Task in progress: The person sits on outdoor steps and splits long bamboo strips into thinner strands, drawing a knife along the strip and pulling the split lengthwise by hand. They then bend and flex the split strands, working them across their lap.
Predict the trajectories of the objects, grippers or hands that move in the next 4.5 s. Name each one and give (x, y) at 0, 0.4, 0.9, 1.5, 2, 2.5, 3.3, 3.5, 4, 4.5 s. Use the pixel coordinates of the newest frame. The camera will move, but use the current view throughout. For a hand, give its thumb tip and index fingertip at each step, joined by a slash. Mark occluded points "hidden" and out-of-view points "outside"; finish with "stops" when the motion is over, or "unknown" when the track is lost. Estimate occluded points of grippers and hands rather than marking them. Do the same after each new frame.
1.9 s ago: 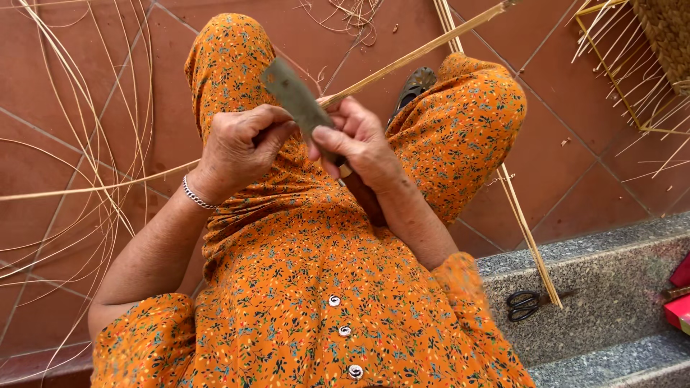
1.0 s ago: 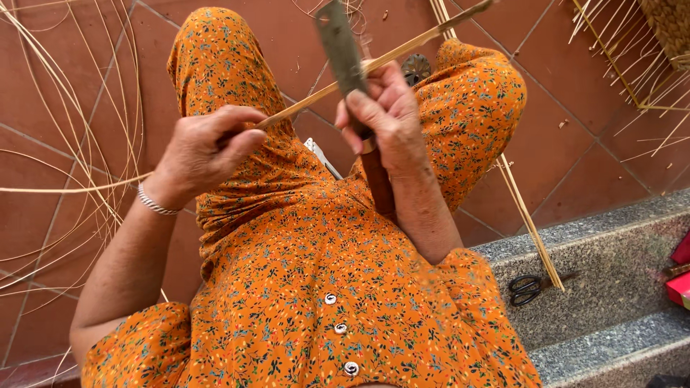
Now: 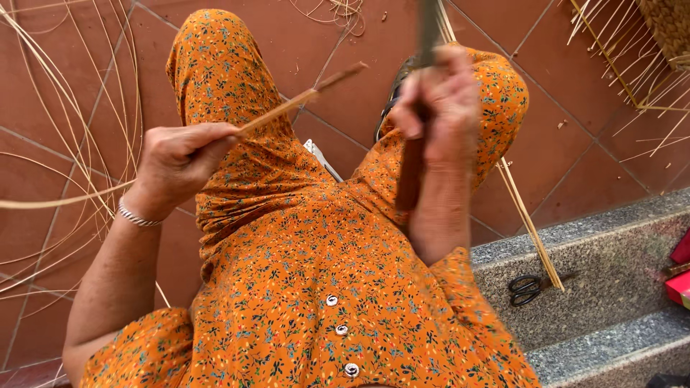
cleaver knife with wooden handle: (420, 102) (312, 133) (387, 108) (294, 86) outside (270, 23) outside (292, 20) (287, 51) (317, 39)
long bamboo strip: (232, 134) (262, 119) (243, 138) (129, 122) (44, 110) (28, 117) (11, 113) (36, 71) (112, 77) (121, 85)
left hand: (236, 138)/(238, 128) (264, 124)/(268, 123) (237, 142)/(244, 140) (258, 61)/(259, 55) (184, 16)/(190, 8) outside outside outside (245, 18)/(240, 9) (234, 42)/(227, 39)
right hand: (426, 68)/(432, 53) (306, 133)/(302, 92) (389, 81)/(389, 74) (269, 62)/(261, 27) outside outside outside outside (277, 41)/outside (313, 25)/outside

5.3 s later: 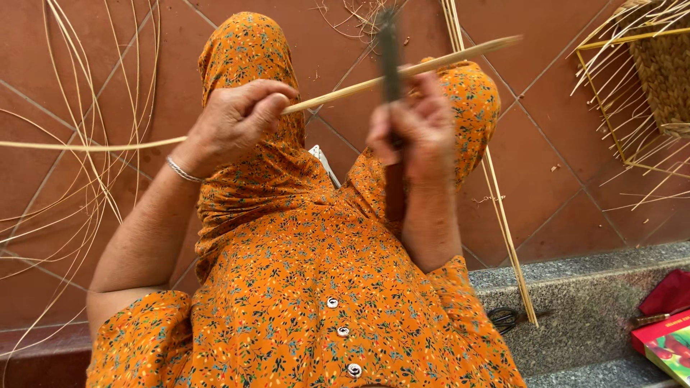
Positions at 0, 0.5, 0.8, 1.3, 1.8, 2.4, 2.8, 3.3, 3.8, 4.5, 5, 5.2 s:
cleaver knife with wooden handle: (394, 116) (378, 121) (331, 135) (389, 120) (424, 115) (393, 117) (420, 113) (321, 145) (365, 134) (406, 124) (438, 124) (354, 138)
long bamboo strip: (289, 109) (307, 96) (341, 98) (319, 110) (310, 111) (323, 100) (313, 99) (333, 114) (311, 126) (307, 128) (299, 102) (304, 109)
left hand: (279, 103)/(288, 101) (274, 104)/(272, 106) (301, 107)/(295, 109) (275, 120)/(274, 121) (215, 134)/(217, 134) (295, 107)/(303, 102) (268, 119)/(273, 119) (298, 127)/(308, 122) (283, 139)/(287, 138) (214, 157)/(224, 154) (214, 126)/(221, 129) (289, 119)/(292, 117)
right hand: (392, 103)/(395, 76) (376, 114)/(383, 63) (327, 128)/(326, 97) (385, 109)/(383, 89) (435, 100)/(429, 78) (393, 102)/(391, 67) (424, 91)/(431, 46) (322, 139)/(315, 114) (365, 123)/(359, 109) (414, 110)/(410, 97) (453, 98)/(454, 56) (356, 124)/(353, 88)

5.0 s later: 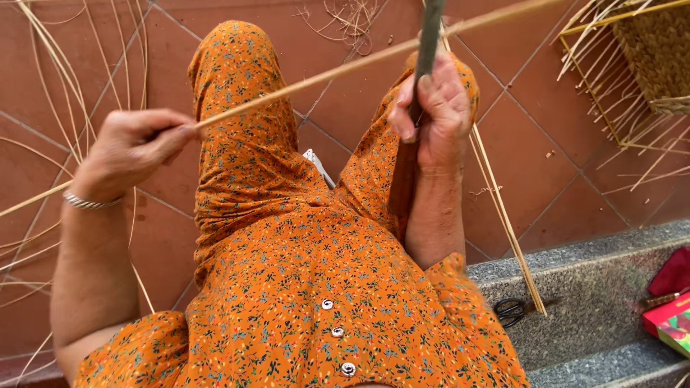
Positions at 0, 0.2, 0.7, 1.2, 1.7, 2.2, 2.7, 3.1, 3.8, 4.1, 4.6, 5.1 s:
cleaver knife with wooden handle: (417, 102) (334, 126) (436, 96) (311, 141) (335, 128) (364, 114) (415, 108) (334, 125) (351, 115) (305, 143) (340, 119) (378, 100)
long bamboo strip: (275, 95) (281, 102) (266, 124) (312, 108) (281, 133) (267, 142) (256, 131) (265, 106) (264, 134) (306, 112) (266, 143) (252, 145)
left hand: (195, 129)/(203, 131) (269, 114)/(272, 112) (228, 146)/(239, 152) (280, 128)/(289, 121) (265, 148)/(270, 143) (226, 170)/(236, 165) (184, 172)/(194, 166) (250, 117)/(251, 109) (251, 149)/(261, 145) (273, 138)/(280, 128) (251, 159)/(259, 150) (192, 185)/(203, 173)
right hand: (428, 74)/(426, 32) (334, 111)/(328, 76) (451, 51)/(441, 19) (305, 131)/(295, 108) (337, 118)/(328, 104) (367, 98)/(359, 85) (429, 63)/(419, 43) (328, 114)/(324, 69) (344, 101)/(340, 74) (299, 134)/(291, 116) (340, 108)/(334, 100) (380, 83)/(371, 74)

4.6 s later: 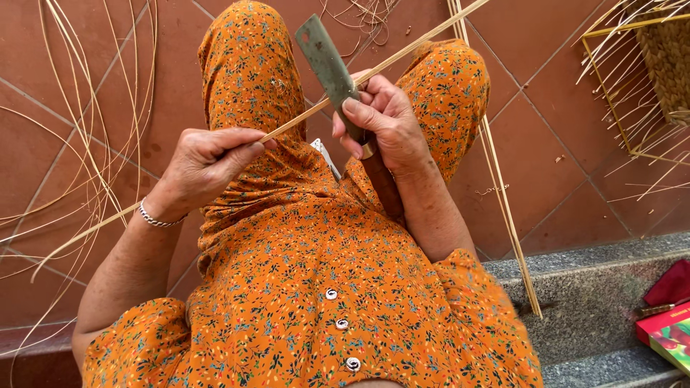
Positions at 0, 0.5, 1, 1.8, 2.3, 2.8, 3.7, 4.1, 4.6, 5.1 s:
cleaver knife with wooden handle: (351, 112) (392, 95) (334, 122) (421, 93) (378, 102) (325, 127) (354, 115) (396, 96) (325, 125) (391, 101)
long bamboo strip: (275, 133) (261, 134) (256, 123) (281, 100) (282, 95) (285, 112) (265, 121) (274, 105) (287, 108) (276, 104)
left hand: (258, 149)/(267, 140) (198, 171)/(210, 159) (208, 148)/(219, 143) (105, 161)/(118, 155) (127, 146)/(142, 141) (279, 117)/(281, 108) (238, 135)/(239, 127) (171, 140)/(179, 135) (280, 112)/(276, 105) (196, 129)/(198, 123)
right hand: (352, 101)/(346, 93) (394, 78)/(386, 68) (326, 113)/(327, 102) (426, 72)/(419, 57) (376, 86)/(376, 57) (325, 120)/(317, 102) (347, 100)/(348, 94) (400, 76)/(395, 65) (319, 112)/(313, 97) (392, 80)/(392, 69)

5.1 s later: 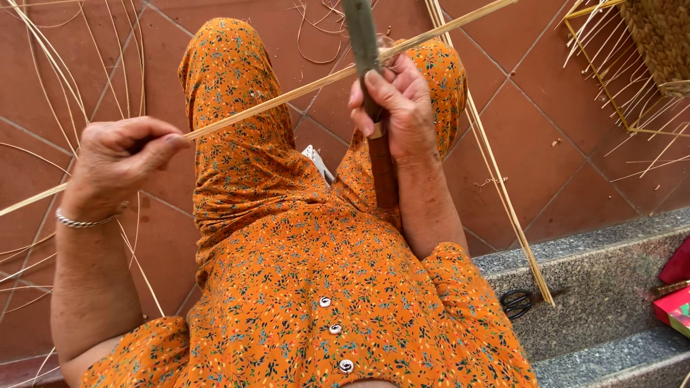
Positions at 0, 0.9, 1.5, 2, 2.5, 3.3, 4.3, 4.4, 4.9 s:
cleaver knife with wooden handle: (372, 95) (382, 100) (329, 122) (391, 105) (319, 128) (328, 124) (335, 125) (336, 126) (328, 133)
long bamboo strip: (257, 110) (253, 109) (189, 137) (156, 147) (187, 139) (176, 151) (185, 158) (182, 162) (176, 163)
left hand: (180, 142)/(181, 137) (195, 127)/(192, 125) (287, 111)/(283, 103) (246, 100)/(244, 103) (288, 104)/(277, 103) (272, 107)/(268, 102) (286, 128)/(286, 119) (281, 132)/(281, 123) (274, 123)/(273, 112)
right hand: (371, 73)/(370, 62) (383, 79)/(385, 72) (325, 110)/(320, 96) (397, 79)/(393, 39) (314, 117)/(308, 88) (324, 120)/(320, 77) (333, 117)/(326, 100) (334, 116)/(327, 103) (323, 127)/(318, 91)

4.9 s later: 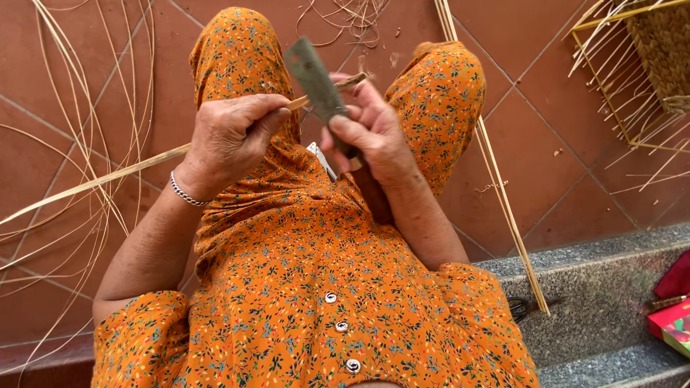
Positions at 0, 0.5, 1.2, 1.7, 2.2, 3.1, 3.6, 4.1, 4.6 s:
cleaver knife with wooden handle: (340, 127) (376, 116) (505, 84) (387, 102) (333, 117) (341, 115) (441, 89) (314, 138) (319, 136)
long bamboo strip: (185, 149) (176, 151) (291, 96) (285, 88) (285, 105) (273, 111) (272, 125) (320, 98) (325, 100)
left hand: (287, 114)/(286, 103) (278, 111)/(279, 108) (179, 136)/(186, 137) (256, 99)/(263, 87) (272, 116)/(281, 112) (254, 123)/(262, 126) (225, 149)/(237, 149) (283, 117)/(297, 116) (285, 126)/(297, 126)
right hand: (336, 121)/(332, 84) (379, 103)/(372, 55) (539, 51)/(535, 1) (384, 76)/(383, 43) (329, 111)/(322, 74) (337, 111)/(329, 77) (458, 40)/(451, 11) (309, 132)/(296, 103) (316, 131)/(305, 113)

